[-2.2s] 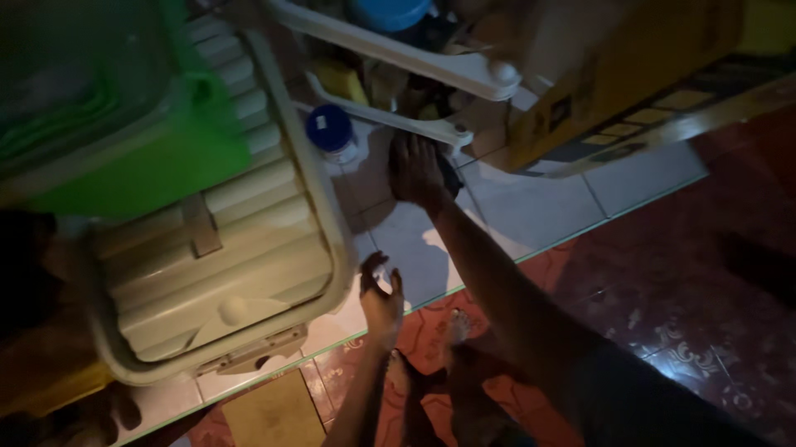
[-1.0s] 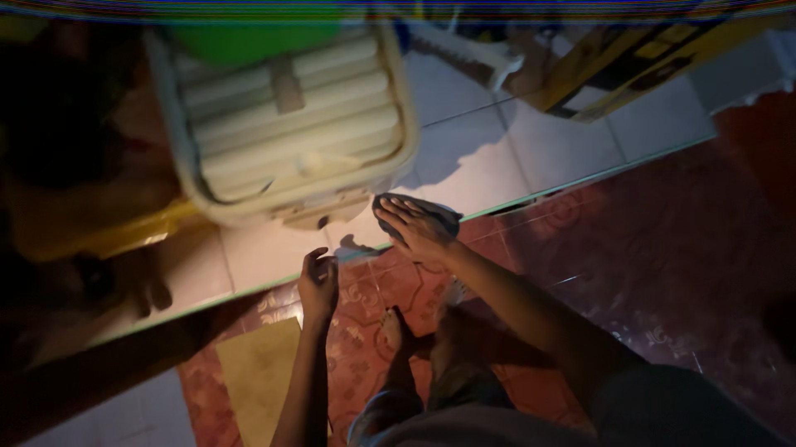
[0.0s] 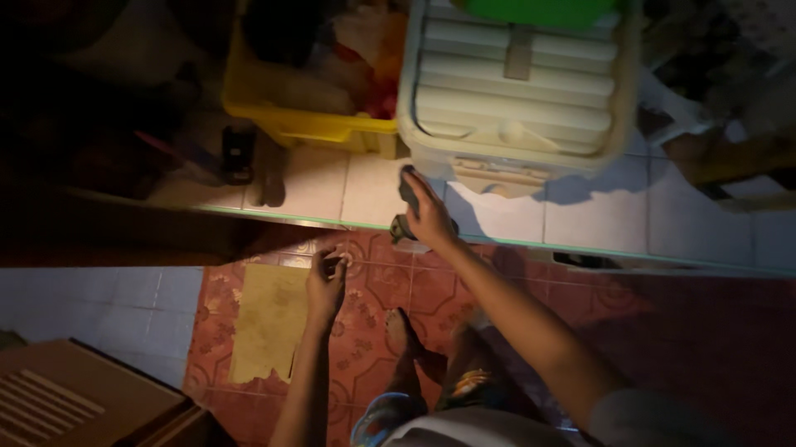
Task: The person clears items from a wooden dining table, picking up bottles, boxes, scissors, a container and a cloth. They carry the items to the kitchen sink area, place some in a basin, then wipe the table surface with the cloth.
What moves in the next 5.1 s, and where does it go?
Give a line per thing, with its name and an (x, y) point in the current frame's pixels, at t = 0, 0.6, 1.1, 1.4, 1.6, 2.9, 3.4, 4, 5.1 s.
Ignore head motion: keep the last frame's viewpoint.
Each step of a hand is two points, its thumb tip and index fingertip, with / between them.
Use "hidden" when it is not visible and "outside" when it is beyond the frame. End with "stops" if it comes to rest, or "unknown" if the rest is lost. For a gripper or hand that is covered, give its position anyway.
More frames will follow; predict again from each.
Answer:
dark cleaning cloth: (420, 205) (383, 200) (419, 205) (374, 191) (358, 189) (384, 218) (398, 215) (349, 183) (401, 202)
left hand: (343, 258)/(335, 248) (318, 280)/(309, 271) (321, 266)/(313, 256) (306, 290)/(297, 281) (305, 294)/(297, 286) (334, 269)/(327, 258) (349, 247)/(342, 234) (347, 238)/(339, 227) (378, 227)/(371, 218)
right hand: (405, 204)/(402, 167) (355, 202)/(351, 167) (405, 206)/(409, 174) (342, 198)/(347, 162) (323, 192)/(320, 157) (350, 232)/(341, 204) (374, 224)/(364, 196) (312, 180)/(299, 157) (372, 210)/(346, 187)

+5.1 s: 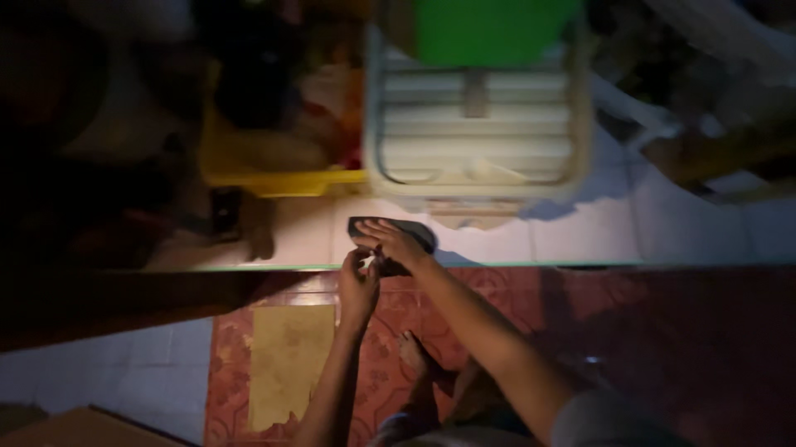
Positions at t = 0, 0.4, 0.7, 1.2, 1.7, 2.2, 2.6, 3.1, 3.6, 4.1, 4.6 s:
dark cleaning cloth: (393, 235) (560, 250) (659, 248) (521, 227) (677, 254) (770, 230) (760, 239) (656, 257) (631, 298) outside outside
yellow Krypton hand blender box: (728, 151) (728, 151) (728, 151) (728, 151) (728, 151) outside (769, 129) (573, 95) (521, 29) (527, 98) hidden
left hand: (374, 262)/(367, 253) (471, 250)/(470, 236) (476, 248)/(475, 235) (504, 242)/(502, 228) (642, 211)/(640, 143) (699, 198)/(715, 112) (664, 200)/(680, 119) (552, 173)/(522, 121) (548, 107)/(494, 75) (573, 149)/(508, 145) outside
right hand: (366, 246)/(337, 228) (538, 266)/(536, 233) (633, 249)/(667, 216) (483, 226)/(479, 199) (637, 267)/(661, 231) (752, 210)/(763, 186) (752, 221)/(776, 197) (626, 268)/(649, 228) (626, 285)/(621, 281) outside outside

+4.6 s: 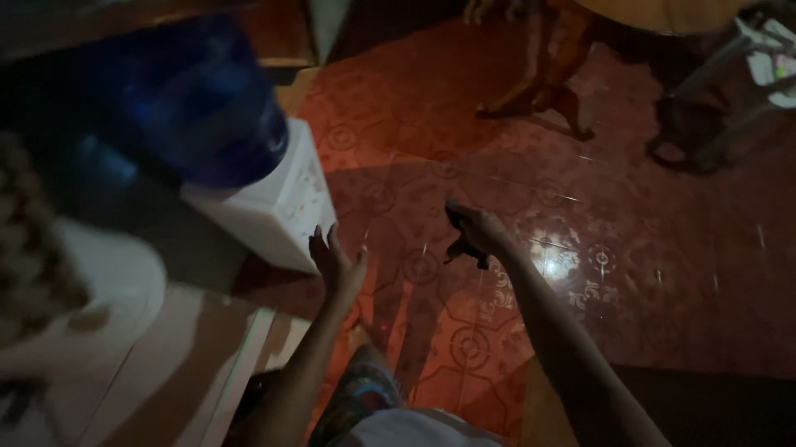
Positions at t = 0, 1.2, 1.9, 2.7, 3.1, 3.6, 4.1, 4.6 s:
dark cleaning cloth: (464, 236) (546, 39) outside outside outside outside outside outside
left hand: (365, 247)/(333, 220) (440, 48)/(423, 25) outside outside outside outside outside outside
right hand: (456, 217)/(452, 215) (554, 9)/(551, 3) outside outside outside outside outside outside

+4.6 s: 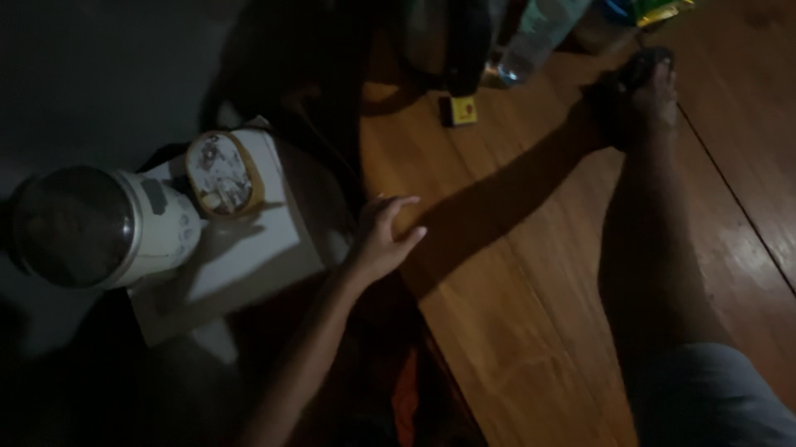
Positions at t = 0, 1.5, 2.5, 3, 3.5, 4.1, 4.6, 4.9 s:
dark cleaning cloth: (637, 89) (518, 171) (534, 186) (495, 186) (408, 114) (425, 218) (452, 173) (541, 281)
left hand: (422, 229)/(416, 198) (457, 198)/(453, 168) (465, 202)/(468, 178) (392, 201)/(398, 180) (369, 213)/(371, 188) (383, 215)/(382, 200) (383, 261)/(383, 243) (390, 296)/(389, 276)
right hand: (600, 75)/(649, 34) (502, 185)/(522, 140) (521, 195)/(546, 155) (481, 182)/(495, 151) (367, 113)/(369, 75) (423, 228)/(408, 195) (430, 168)/(434, 124) (516, 268)/(537, 227)

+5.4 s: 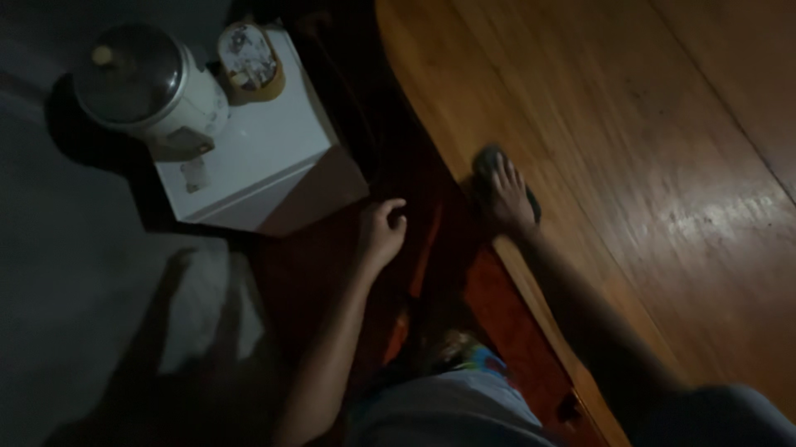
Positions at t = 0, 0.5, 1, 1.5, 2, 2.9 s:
dark cleaning cloth: (502, 183) (517, 204) (555, 244) (661, 372) outside outside
left hand: (402, 222)/(403, 210) (434, 243)/(430, 228) (482, 268)/(479, 250) (585, 316)/(583, 296) (564, 380)/(573, 357) outside
right hand: (477, 185)/(485, 147) (487, 210)/(491, 170) (519, 238)/(529, 198) (625, 353)/(652, 324) outside/(708, 443) outside

